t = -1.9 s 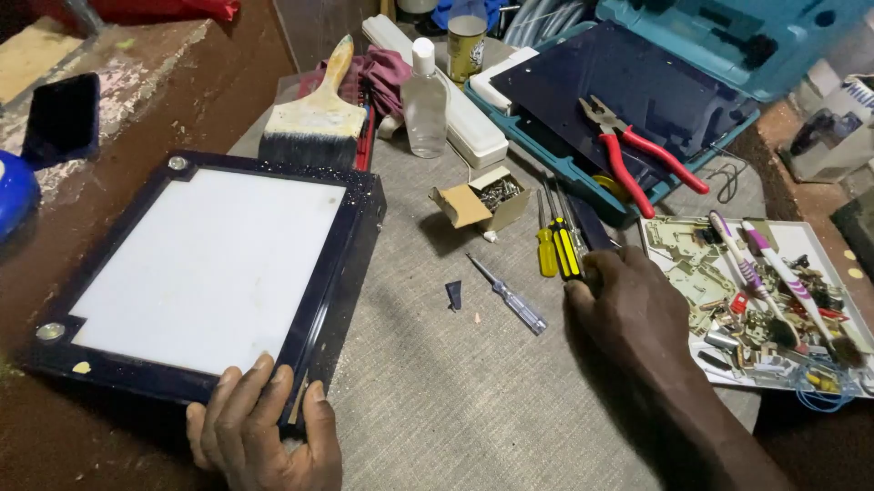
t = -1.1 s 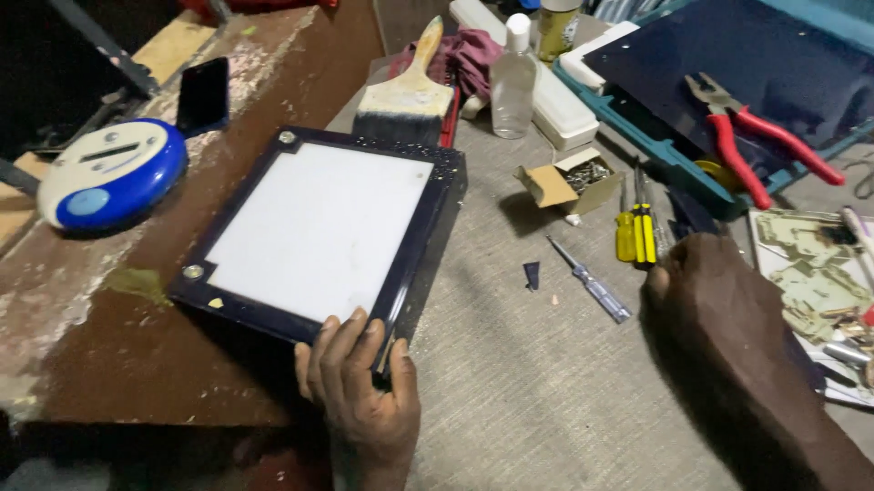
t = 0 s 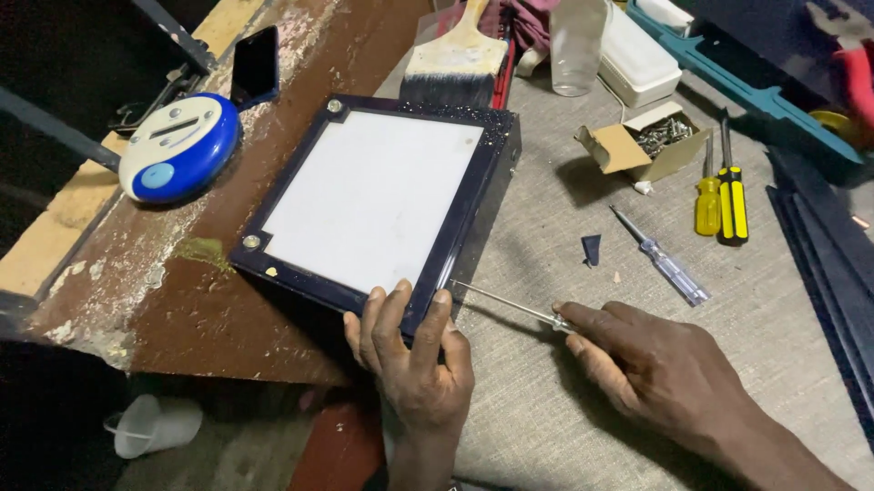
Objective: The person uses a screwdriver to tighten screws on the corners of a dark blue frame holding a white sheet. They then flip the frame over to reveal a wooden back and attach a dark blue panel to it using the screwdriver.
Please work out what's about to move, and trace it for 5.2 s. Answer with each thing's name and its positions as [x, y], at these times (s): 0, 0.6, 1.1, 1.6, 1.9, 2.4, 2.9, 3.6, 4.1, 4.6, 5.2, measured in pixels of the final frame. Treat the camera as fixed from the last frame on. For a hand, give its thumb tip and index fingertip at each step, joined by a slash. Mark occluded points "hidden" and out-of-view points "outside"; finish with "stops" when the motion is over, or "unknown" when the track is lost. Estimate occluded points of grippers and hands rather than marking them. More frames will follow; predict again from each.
long screwdriver with clear handle: [549, 319] [547, 322] [549, 312] [548, 311] [546, 314] [546, 316] [544, 308] [542, 320] [539, 293] [534, 310] [533, 315]
left hand: [435, 318]/[447, 296] [434, 320]/[449, 296] [434, 323]/[447, 297] [435, 322]/[448, 295] [435, 321]/[447, 297] [437, 322]/[451, 295] [436, 321]/[449, 297] [450, 303]/[436, 296] [448, 294]/[435, 295] [449, 304]/[435, 306] [450, 318]/[438, 318]
right hand: [576, 349]/[559, 304] [574, 352]/[560, 305] [584, 349]/[565, 302] [575, 353]/[558, 303] [576, 345]/[560, 301] [565, 320]/[564, 360] [562, 330]/[557, 302] [582, 413]/[544, 313] [515, 277]/[484, 261] [560, 375]/[539, 311] [563, 387]/[526, 303]

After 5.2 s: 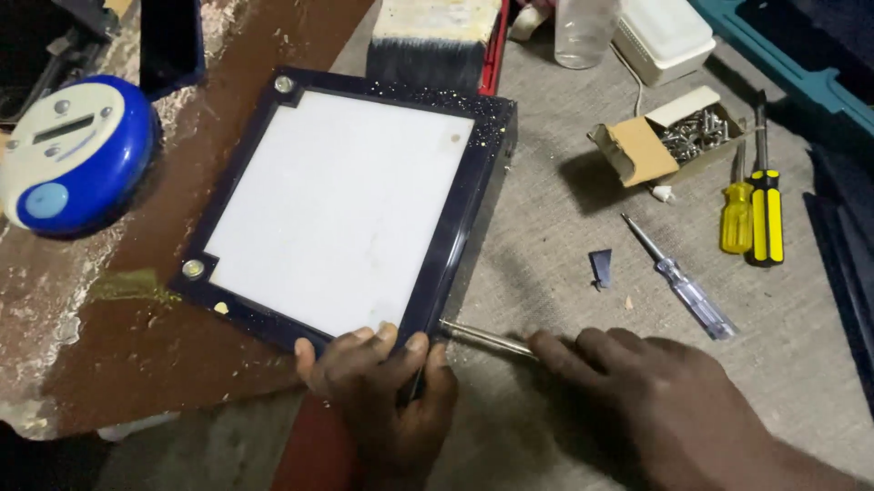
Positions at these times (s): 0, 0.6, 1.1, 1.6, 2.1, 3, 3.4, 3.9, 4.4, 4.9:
long screwdriver with clear handle: [538, 355] [533, 354] [539, 359] [547, 359] [723, 374] [714, 382] [712, 381] [609, 430] [592, 431] [583, 412]
small metal screw: hidden hidden hidden hidden hidden hidden hidden [496, 353] [481, 355] [471, 351]
left hand: [441, 354]/[428, 351] [431, 343]/[421, 346] [430, 343]/[420, 346] [432, 340]/[421, 345] [436, 348]/[422, 342] [611, 311]/[628, 273] [617, 327]/[621, 324] [482, 355]/[488, 349] [476, 362]/[484, 348] [464, 357]/[475, 345]
right hand: [570, 429]/[529, 334] [541, 345]/[504, 378] [555, 388]/[539, 344] [549, 377]/[537, 380] [710, 404]/[705, 392] [733, 424]/[721, 364] [730, 424]/[718, 374] [622, 471]/[608, 420] [605, 471]/[590, 422] [602, 455]/[584, 404]

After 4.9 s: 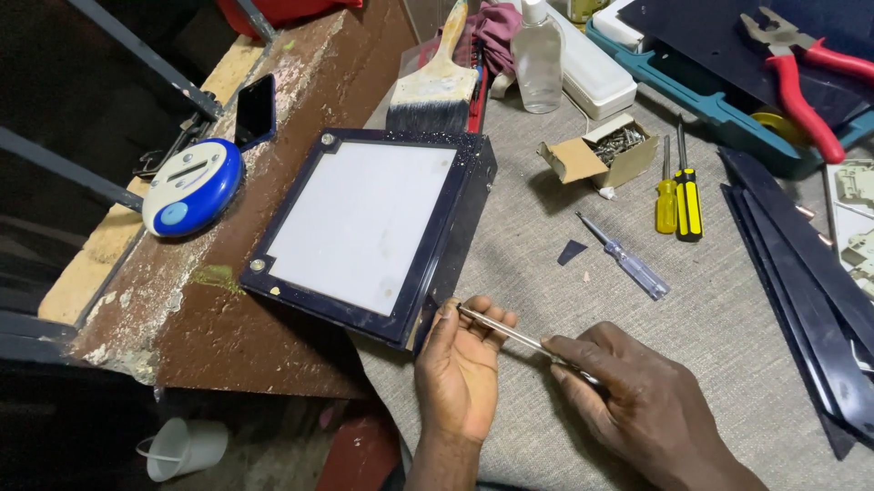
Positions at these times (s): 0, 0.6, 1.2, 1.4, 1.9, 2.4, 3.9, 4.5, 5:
long screwdriver with clear handle: [544, 349] [535, 332] [521, 320] [519, 325] [519, 328] [519, 326] [522, 329] [530, 328] [542, 297]
small metal screw: [456, 306] [446, 297] [437, 293] [441, 296] [444, 294] [442, 293] hidden [442, 294] [456, 289]
left hand: [450, 309]/[460, 303] [453, 318]/[448, 289] [451, 325]/[447, 289] [440, 321]/[451, 289] [445, 305]/[461, 283] [446, 303]/[461, 277] [425, 322]/[430, 293] [445, 292]/[432, 295] [440, 287]/[429, 296]
right hand: [559, 380]/[545, 345] [543, 355]/[530, 323] [545, 351]/[529, 312] [546, 360]/[524, 320] [539, 365]/[520, 318] [541, 358]/[520, 311] [534, 349]/[523, 320] [534, 345]/[522, 315] [545, 313]/[532, 286]

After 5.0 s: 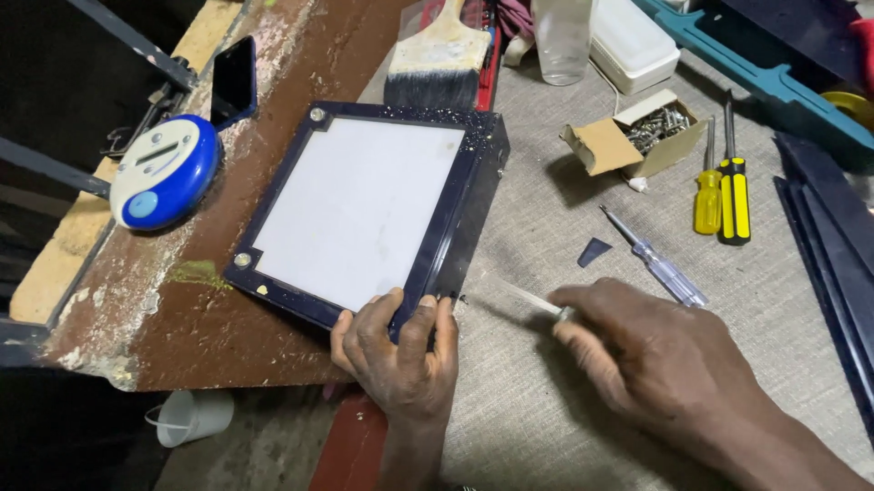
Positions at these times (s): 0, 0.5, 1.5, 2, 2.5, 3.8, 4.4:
long screwdriver with clear handle: [560, 311] [463, 286] [475, 266] [479, 262] [470, 266] [475, 254] [469, 256]
small metal screw: [462, 297] hidden hidden hidden [445, 304] [443, 296] [444, 295]
left hand: [444, 293]/[431, 306] [427, 309]/[433, 300] [429, 308]/[437, 304] [431, 304]/[438, 309] [433, 305]/[435, 311] [440, 296]/[429, 310] [446, 296]/[430, 310]
right hand: [564, 332]/[549, 296] [480, 306]/[474, 314] [464, 300]/[463, 306] [462, 295]/[460, 300] [457, 301]/[448, 306] [454, 296]/[459, 296] [455, 296]/[451, 293]

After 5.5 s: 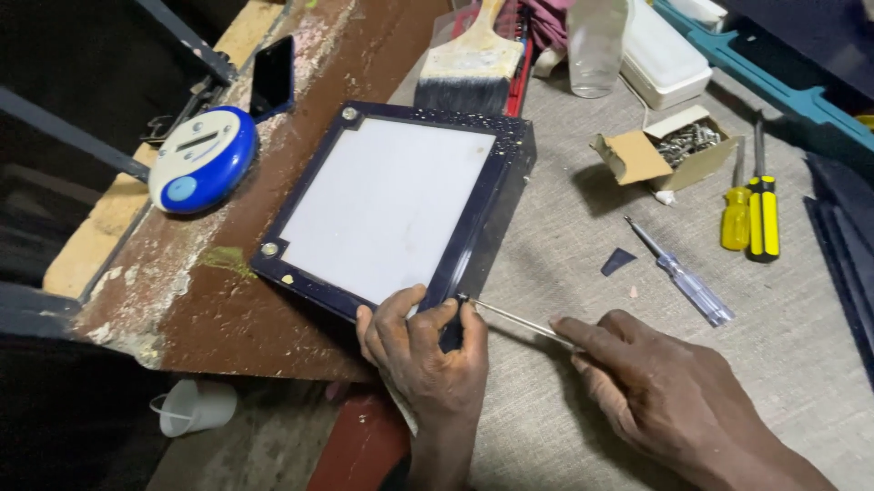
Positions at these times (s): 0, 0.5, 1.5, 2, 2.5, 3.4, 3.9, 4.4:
long screwdriver with clear handle: [563, 341] [562, 342] [558, 345] [568, 333] [490, 269] [478, 279] [491, 272] [493, 268]
left hand: [461, 301]/[450, 308] [462, 300]/[451, 309] [463, 302]/[451, 314] [458, 301]/[449, 315] [453, 297]/[443, 312] [453, 302]/[446, 309] [463, 305]/[450, 307] [468, 302]/[469, 297]
right hand: [582, 367]/[557, 319] [575, 370]/[551, 320] [573, 368]/[549, 328] [566, 355]/[551, 324] [477, 294]/[471, 285] [468, 300]/[463, 305] [471, 296]/[479, 298] [470, 295]/[483, 293]

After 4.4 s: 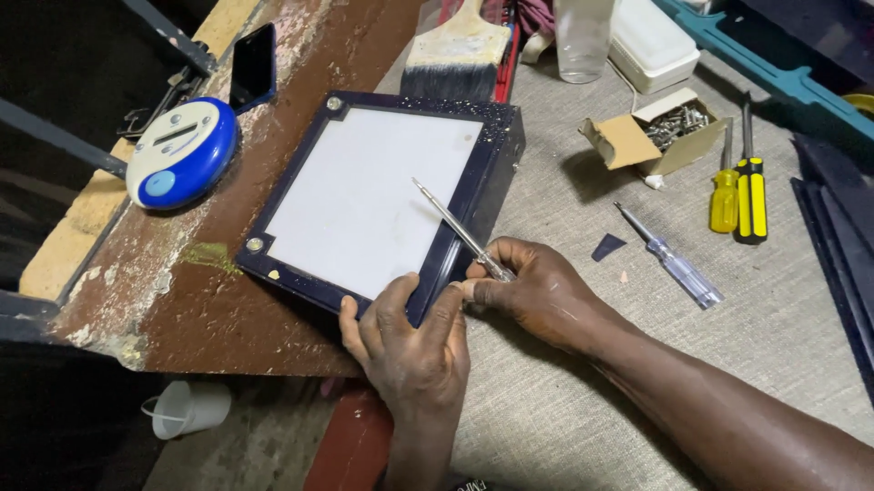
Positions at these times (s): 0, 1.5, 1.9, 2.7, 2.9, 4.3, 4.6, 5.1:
long screwdriver with clear handle: [483, 258] [557, 339] [559, 336] [558, 333] stops
left hand: [459, 293]/[460, 287] [459, 301]/[467, 290] [463, 301]/[467, 291] [461, 300]/[467, 292] [464, 302]/[467, 291] [463, 300]/[467, 290] [466, 300]/[433, 278] [466, 289]/[433, 283]
right hand: [460, 286]/[474, 283] [568, 360]/[553, 329] [568, 357]/[554, 329] [571, 360]/[554, 329] [573, 360]/[555, 329] [562, 329]/[540, 337] [568, 357]/[565, 359] [555, 337]/[576, 376]

